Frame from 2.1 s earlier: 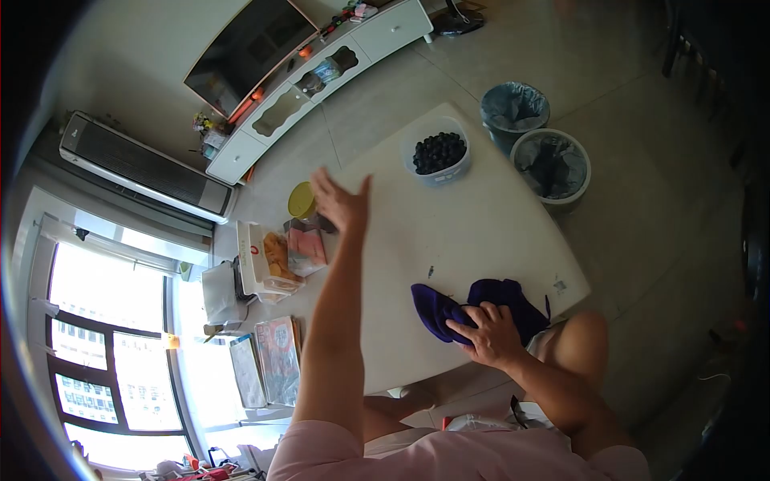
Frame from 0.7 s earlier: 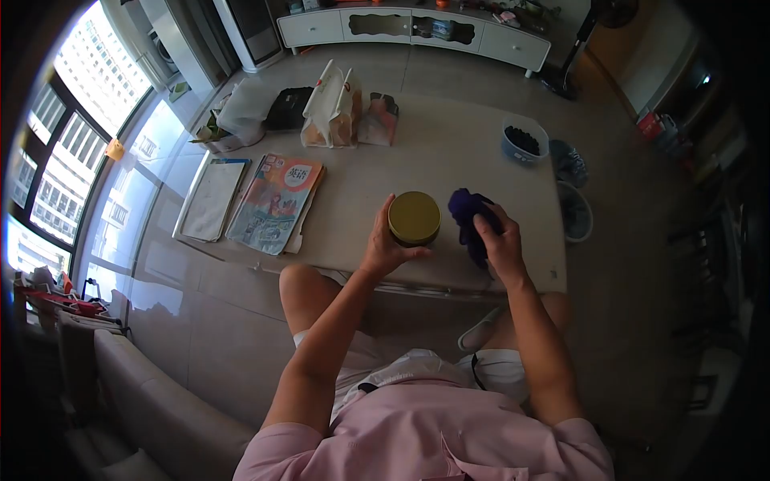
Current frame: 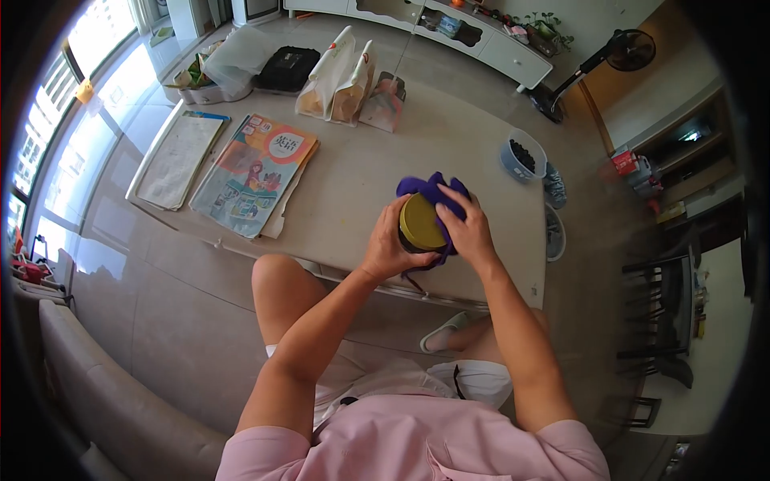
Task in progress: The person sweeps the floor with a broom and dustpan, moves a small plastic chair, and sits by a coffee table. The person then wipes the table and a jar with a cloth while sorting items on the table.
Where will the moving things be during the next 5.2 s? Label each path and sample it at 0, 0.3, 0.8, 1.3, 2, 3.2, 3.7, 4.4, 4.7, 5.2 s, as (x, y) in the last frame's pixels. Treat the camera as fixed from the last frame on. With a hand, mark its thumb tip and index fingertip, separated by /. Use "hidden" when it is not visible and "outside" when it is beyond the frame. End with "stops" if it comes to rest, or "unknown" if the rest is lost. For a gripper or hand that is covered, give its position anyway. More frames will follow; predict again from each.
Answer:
clear jar with yellow lid: (421, 226) (418, 226) (412, 226) (419, 223) (429, 219) (435, 197) (432, 222) (423, 227) (417, 198) (420, 219)
purple cloth: (443, 202) (418, 216) (420, 206) (412, 209) (438, 261) (443, 238) (441, 276) (448, 263) (432, 244) (447, 264)
left hand: (433, 252)/(410, 197) (433, 250)/(418, 201) (433, 253)/(409, 197) (422, 240)/(420, 208) (439, 255)/(403, 195) (433, 239)/(410, 183) (434, 245)/(431, 208) (429, 227)/(424, 197) (428, 233)/(391, 178) (421, 216)/(420, 196)
right hand: (437, 208)/(439, 187) (414, 247)/(413, 219) (410, 181)/(417, 169) (393, 254)/(390, 236) (460, 231)/(442, 219) (455, 223)/(462, 199) (473, 200)/(446, 200) (465, 214)/(445, 209) (429, 228)/(437, 220) (464, 202)/(436, 200)

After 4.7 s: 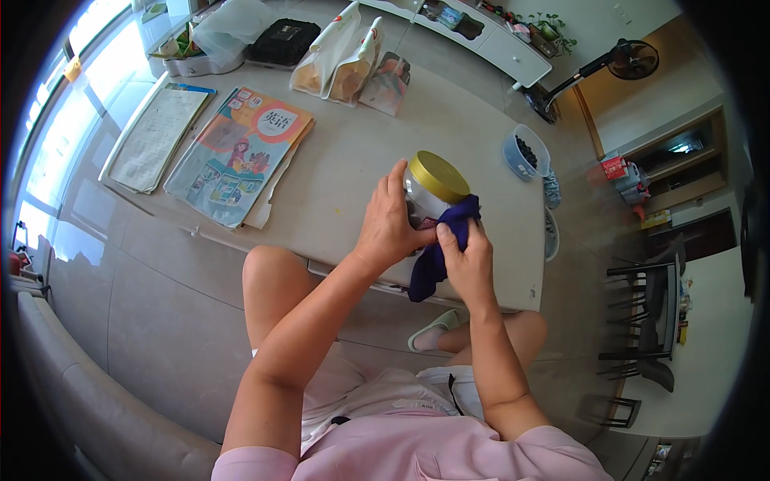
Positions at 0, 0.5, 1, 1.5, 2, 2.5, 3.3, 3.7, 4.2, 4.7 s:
clear jar with yellow lid: (432, 190) (441, 214) (433, 178) (455, 190) (407, 149) (478, 199) (537, 153) stops
purple cloth: (444, 243) (459, 266) (432, 267) (427, 277) (425, 241) stops
small pink and gray snack pouch: (385, 84) (385, 84) (385, 84) (385, 84) (385, 84) (385, 84) (385, 84) (386, 82) (485, 125) (491, 119)
left hand: (440, 230)/(401, 165) (441, 211)/(433, 188) (453, 222)/(399, 154) (460, 240)/(417, 158) (426, 192)/(363, 130) (451, 238)/(438, 169) (399, 177)/(379, 133) (395, 170)/(380, 138) (410, 176)/(396, 149) (400, 168)/(388, 145)
right hand: (444, 224)/(451, 216) (483, 197)/(451, 193) (475, 227)/(443, 212) (473, 223)/(437, 213) (440, 232)/(452, 194) (450, 233)/(490, 166) (503, 125)/(529, 111) (387, 76)/(406, 67) (496, 110)/(507, 102) (360, 45)/(381, 46)

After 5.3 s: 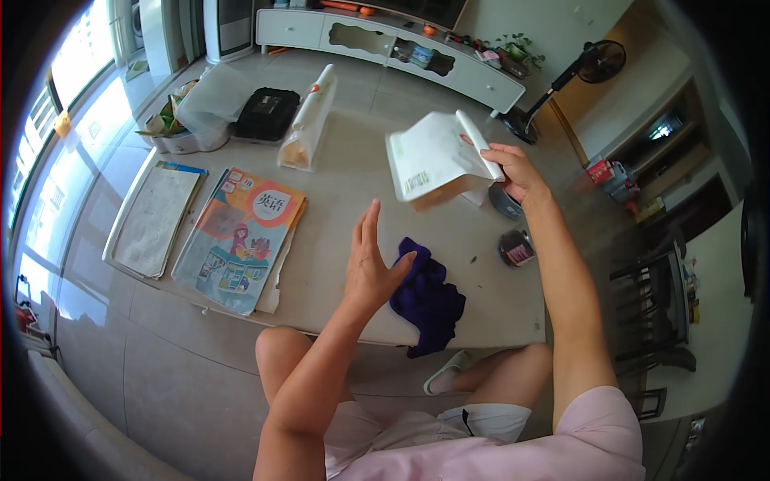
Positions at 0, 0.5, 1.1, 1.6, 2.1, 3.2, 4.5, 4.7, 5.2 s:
purple cloth: (427, 299) (427, 299) (427, 299) (427, 299) (427, 299) (419, 288) (368, 293) (364, 276) (352, 167)
clear chip bag with white top: (442, 160) (411, 218) (423, 231) (485, 225) stops
clear chip bag with white top: (307, 121) (307, 121) (307, 121) (307, 121) (306, 126) (450, 158) stops
left hand: (412, 258)/(375, 205) (423, 264)/(397, 224) (397, 250)/(392, 238) (370, 247)/(358, 234) (353, 235)/(344, 223) (328, 261)/(320, 242) (328, 251)/(318, 235) (326, 255)/(316, 239) (312, 245)/(305, 230)
right hand: (482, 153)/(472, 150) (504, 193)/(483, 212) (473, 218)/(466, 212) (500, 209)/(510, 203) (303, 111)/(330, 104) (413, 327)/(410, 294) (372, 324)/(357, 307) (375, 294)/(358, 281) (343, 180)/(342, 165)

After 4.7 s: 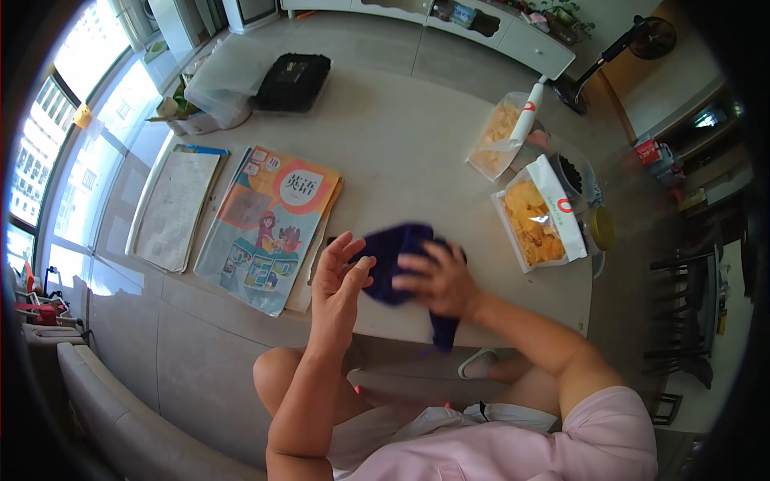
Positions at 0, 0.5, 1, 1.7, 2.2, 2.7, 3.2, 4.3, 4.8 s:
purple cloth: (407, 267) (394, 139) (486, 287) (514, 305) (514, 305) (514, 305) (509, 294) (519, 282) (422, 274)
clear chip bag with white top: (539, 216) (539, 216) (539, 216) (539, 216) (476, 151) (450, 124) stops
small red plastic chair: (403, 398) (403, 398) hidden hidden hidden hidden hidden (358, 426) (319, 427)
left hand: (362, 261)/(351, 236) (346, 248)/(337, 225) (400, 241)/(386, 220) (380, 232)/(370, 209) (382, 235)/(372, 212) unknown
right hand: (417, 291)/(400, 278) (384, 156)/(382, 138) (496, 325)/(494, 306) (548, 187)/(565, 174) (496, 132)/(504, 134) (497, 187)/(506, 156) (502, 302)/(503, 274) (495, 258)/(500, 232) (407, 276)/(408, 248)

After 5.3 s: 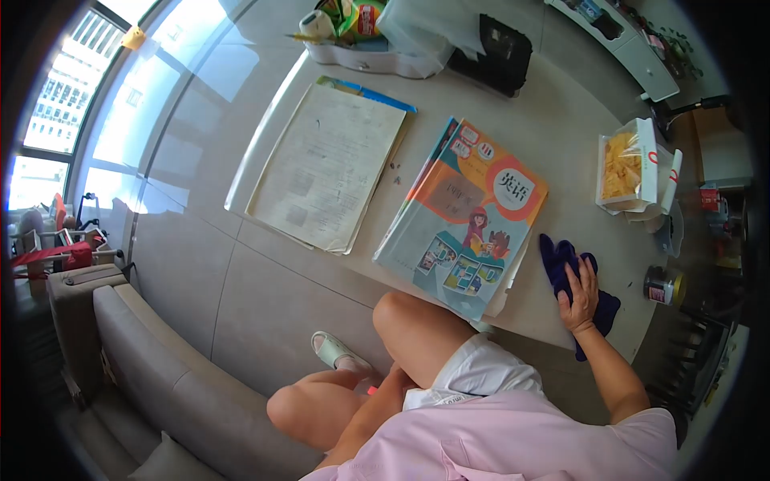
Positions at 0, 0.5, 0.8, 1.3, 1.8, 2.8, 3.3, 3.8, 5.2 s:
purple cloth: (580, 289) (586, 294) (590, 299) (592, 296) (594, 295) (589, 296) (589, 296) (589, 296) (327, 213)
colorful English textbook stack: (464, 218) (464, 218) (464, 218) (464, 218) (470, 220) (350, 171) (339, 168) (362, 200) (175, 211)
small red plastic chair: (373, 391) (397, 355) stops
left hand: (432, 368)/(423, 362) (405, 337)/(395, 328) (397, 346)/(383, 331) (397, 305)/(377, 283) (428, 240)/(385, 215) (280, 193)/(284, 177) (295, 182)/(279, 173) (307, 245)/(310, 221) (188, 265)/(191, 246)
right hand: (561, 291)/(568, 265) (568, 296)/(576, 271) (573, 291)/(584, 270) (577, 287)/(589, 266) (578, 285)/(599, 261) (390, 215)/(381, 199) (381, 200)/(374, 200) (500, 263)/(505, 227) (309, 234)/(295, 213)

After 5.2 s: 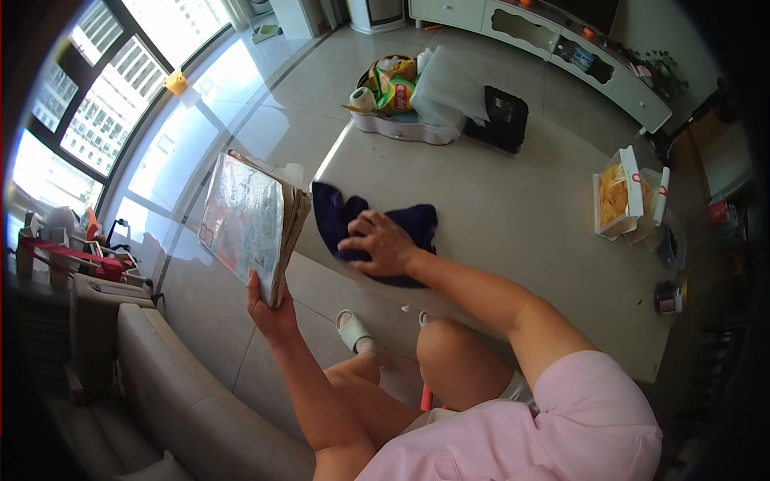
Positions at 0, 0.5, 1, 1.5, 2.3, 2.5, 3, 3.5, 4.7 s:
purple cloth: (379, 237) (617, 308) (618, 344) (618, 344) (618, 344) (618, 344) (618, 344) (618, 344) (539, 145)
colorful English textbook stack: (251, 225) (389, 212) (385, 218) stops
black plastic case: (499, 119) (499, 119) (499, 119) (501, 119) (562, 220) (514, 219) (383, 211) (319, 208) (406, 226)
translucent plastic bag: (449, 90) (449, 90) (449, 90) (449, 90) (449, 90) (449, 90) (449, 90) (440, 167) (421, 170)
left hand: (250, 276)/(253, 263) (345, 254)/(351, 242) (328, 239)/(308, 234) (301, 232)/(285, 229) (364, 221)/(360, 210) (410, 230)/(421, 219) (354, 234)/(365, 220) (297, 241)/(313, 213) (393, 236)/(380, 223)
right hand: (357, 263)/(347, 245) (575, 308)/(582, 291) (536, 143)/(531, 154) (507, 123)/(514, 143) (583, 242)/(573, 245) (549, 249)/(532, 249) (504, 157)/(487, 183) (478, 173)/(472, 169) (488, 142)/(482, 129)

